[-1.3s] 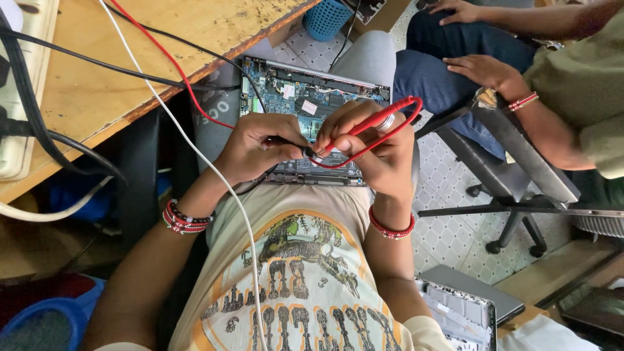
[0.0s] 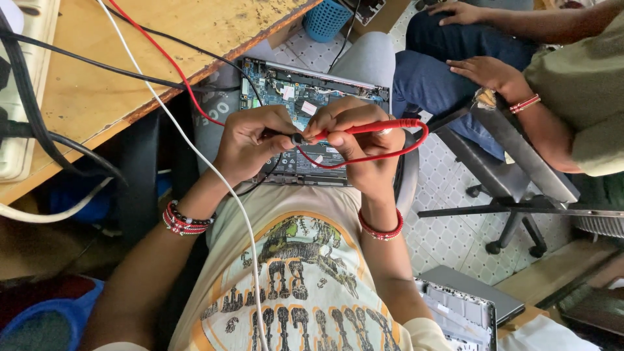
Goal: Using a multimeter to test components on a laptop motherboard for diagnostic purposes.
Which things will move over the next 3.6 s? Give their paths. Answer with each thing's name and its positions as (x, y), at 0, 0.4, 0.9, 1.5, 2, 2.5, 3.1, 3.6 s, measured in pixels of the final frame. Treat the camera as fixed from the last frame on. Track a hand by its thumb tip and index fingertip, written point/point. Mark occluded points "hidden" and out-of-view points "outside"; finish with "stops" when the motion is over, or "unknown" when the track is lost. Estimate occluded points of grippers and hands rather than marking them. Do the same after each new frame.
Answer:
right hand: (329, 134)/(331, 129) (329, 130)/(333, 122) (339, 127)/(340, 120) (336, 136)/(338, 132) (330, 140)/(334, 137) (331, 127)/(332, 122) (342, 119)/(343, 113) (337, 134)/(339, 126)

